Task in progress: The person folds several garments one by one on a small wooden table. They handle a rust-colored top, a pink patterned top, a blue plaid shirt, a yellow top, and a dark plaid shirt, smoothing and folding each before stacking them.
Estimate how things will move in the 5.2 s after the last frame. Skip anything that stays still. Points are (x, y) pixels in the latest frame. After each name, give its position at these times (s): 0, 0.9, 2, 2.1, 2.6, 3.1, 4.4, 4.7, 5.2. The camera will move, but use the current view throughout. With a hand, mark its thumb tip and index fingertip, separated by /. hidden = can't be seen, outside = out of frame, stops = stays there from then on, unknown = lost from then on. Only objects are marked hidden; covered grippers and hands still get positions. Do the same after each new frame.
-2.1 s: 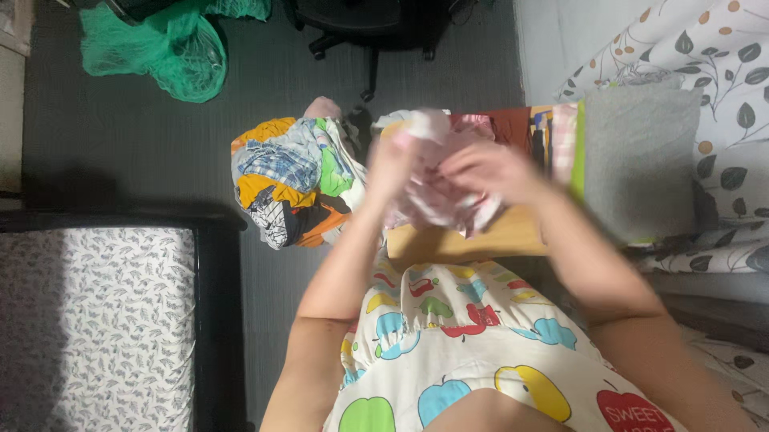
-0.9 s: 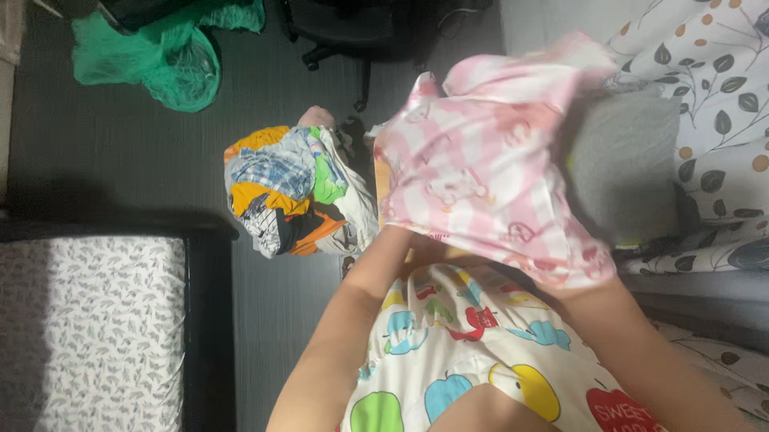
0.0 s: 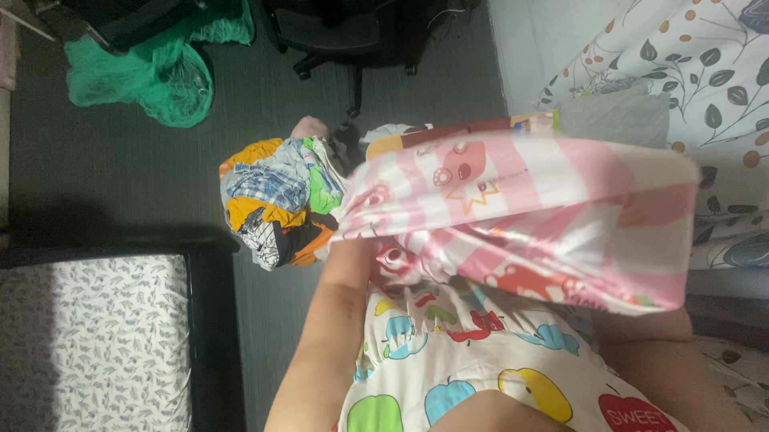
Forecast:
pink striped patterned top: (517, 216) (465, 172) (456, 161) (454, 165) (436, 209) (436, 211) (423, 197) (422, 190) (442, 176)
left hand: (398, 161)/(413, 154) (374, 177)/(366, 168) (349, 146)/(352, 138) (331, 147)/(336, 134) (447, 179)/(444, 169) (419, 168)/(403, 171) (380, 150)/(392, 137) (386, 150)/(395, 133) (370, 156)/(373, 142)
right hand: (538, 152)/(535, 129) (569, 127)/(569, 100) (604, 96)/(607, 74) (606, 96)/(607, 77) (449, 180)/(451, 162) (441, 184)/(452, 134) (479, 189)/(467, 154) (437, 205)/(447, 180) (542, 105)/(540, 99)

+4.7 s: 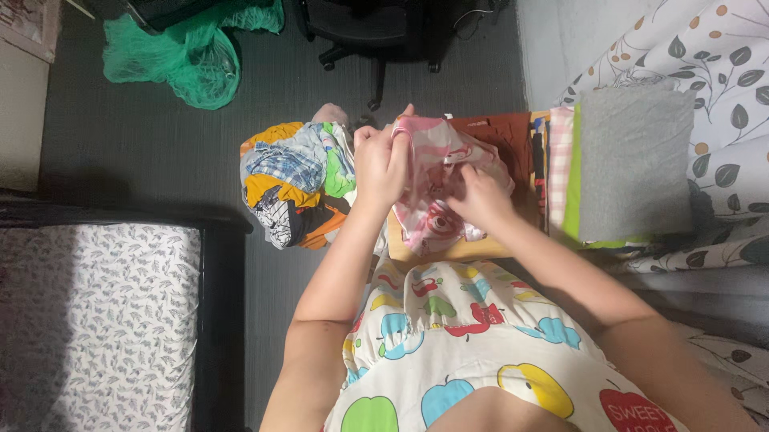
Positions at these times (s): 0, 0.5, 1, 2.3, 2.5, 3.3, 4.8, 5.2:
pink striped patterned top: (439, 178) (460, 164) (481, 166) (447, 203) (436, 207) (445, 177) (433, 201) (446, 148)
left hand: (405, 132)/(415, 116) (389, 141)/(393, 127) (380, 175)/(375, 167) (459, 132)/(451, 131) (454, 135)/(447, 131) (417, 144)/(412, 140) (409, 191)/(407, 173) (373, 130)/(372, 120)
right hand: (452, 197)/(464, 172) (566, 97)/(564, 90) (631, 81)/(619, 77) (454, 176)/(474, 145) (441, 201)/(449, 174) (483, 170)/(510, 108) (500, 142)/(498, 127) (578, 79)/(577, 70)

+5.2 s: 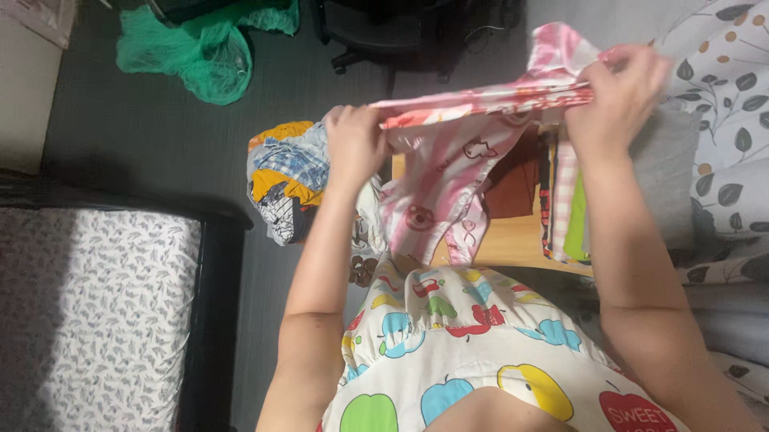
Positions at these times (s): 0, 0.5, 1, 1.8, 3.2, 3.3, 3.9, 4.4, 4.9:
pink striped patterned top: (454, 150) (459, 170) (518, 82) (467, 192) (442, 184) (435, 180) (436, 160) (510, 133) (500, 142)
left hand: (384, 129)/(384, 119) (377, 172)/(379, 137) (394, 136)/(364, 122) (433, 199)/(443, 184) (411, 218)/(413, 213) (400, 197)/(402, 203) (406, 188)/(402, 188) (471, 168)/(456, 150) (489, 192)/(486, 160)
right hand: (587, 90)/(586, 80) (565, 120)/(555, 98) (667, 43)/(634, 13) (530, 285)/(524, 267) (479, 194)/(472, 187) (464, 160)/(465, 143) (456, 180)/(461, 175) (526, 162)/(552, 144) (487, 177)/(501, 151)

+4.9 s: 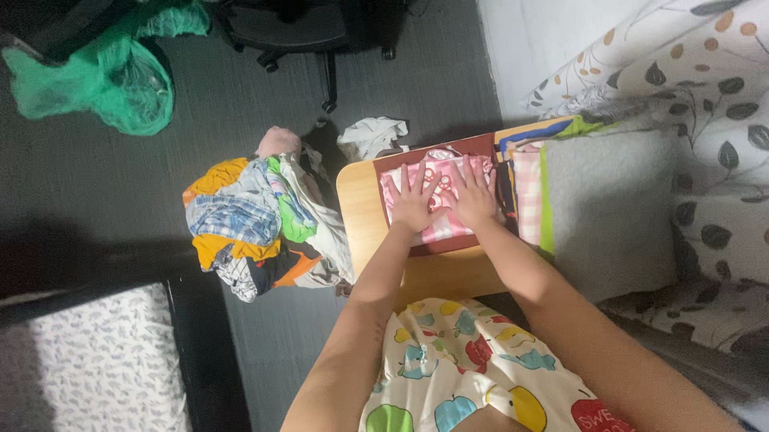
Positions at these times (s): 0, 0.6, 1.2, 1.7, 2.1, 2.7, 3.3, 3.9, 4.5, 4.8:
pink striped patterned top: (441, 194) (412, 235) stops
blue plaid garment: (234, 214) (234, 214) (244, 217) (228, 234) (280, 252) (411, 303) (404, 301) outside outside outside
left hand: (447, 209)/(439, 173) (323, 241)/(290, 238) (292, 250)/(267, 250) (266, 253)/(231, 251) (278, 238)/(290, 226) (375, 218)/(406, 218) (307, 247)/(306, 235) (315, 306)/(284, 283) (412, 338)/(388, 294) (390, 413)/(387, 399)
right hand: (443, 193)/(453, 161) (358, 209)/(355, 190) (289, 222)/(279, 206) (277, 248)/(288, 235) (329, 249)/(316, 215) (422, 239)/(411, 227) (484, 274)/(479, 247) (519, 238)/(536, 226) (391, 311)/(378, 294) (442, 353)/(420, 311)

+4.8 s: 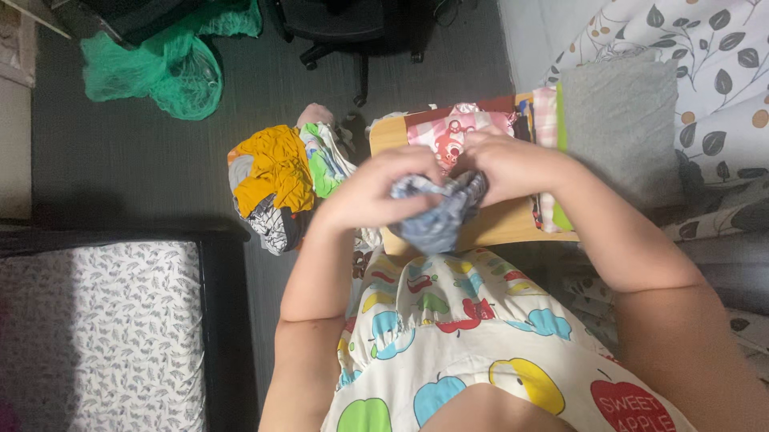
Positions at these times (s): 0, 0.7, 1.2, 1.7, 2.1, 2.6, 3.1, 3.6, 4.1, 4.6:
blue plaid garment: (436, 210) (476, 105) (464, 150) (450, 163) stops
yellow top: (272, 169) (272, 169) (272, 169) (272, 169) (307, 175) (316, 184) (333, 200) (437, 204) (539, 175) (566, 174)
left hand: (432, 202)/(430, 190) (430, 193)/(423, 166) (436, 168)/(425, 148) (383, 201)/(363, 192) (344, 221)/(329, 222) (343, 221)/(346, 229) (338, 202)/(360, 195) (471, 279)/(486, 244) (422, 208)/(431, 209) (477, 200)/(468, 185)
right hand: (472, 217)/(453, 183) (535, 178)/(526, 160) (502, 161)/(518, 151) (415, 184)/(416, 165) (350, 212)/(346, 191) (355, 217)/(356, 202) (422, 232)/(413, 229) (459, 190)/(443, 188) (637, 112)/(599, 96) (691, 103)/(630, 80)

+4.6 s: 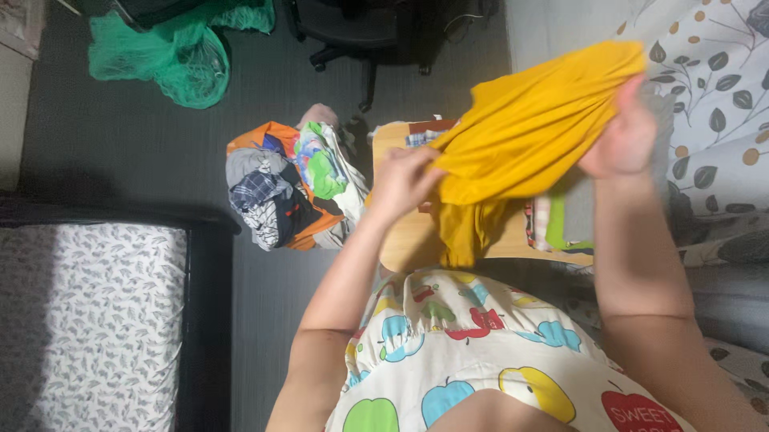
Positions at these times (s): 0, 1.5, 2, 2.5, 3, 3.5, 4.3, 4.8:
yellow top: (523, 138) (443, 169) (503, 167) (496, 177) (436, 168) (451, 190) (445, 168) (432, 189)
left hand: (445, 170)/(438, 156) (404, 131)/(449, 121) (447, 169)/(447, 173) (473, 174)/(471, 165) (482, 145)/(484, 140) (355, 171)/(339, 165) (382, 156)/(395, 143) (408, 160)/(424, 151)
right hand: (637, 78)/(587, 56) (444, 199)/(459, 182) (599, 94)/(567, 88) (551, 131)/(537, 124) (531, 189)/(504, 183) (468, 123)/(457, 128) (522, 100)/(511, 99) (495, 142)/(484, 136)

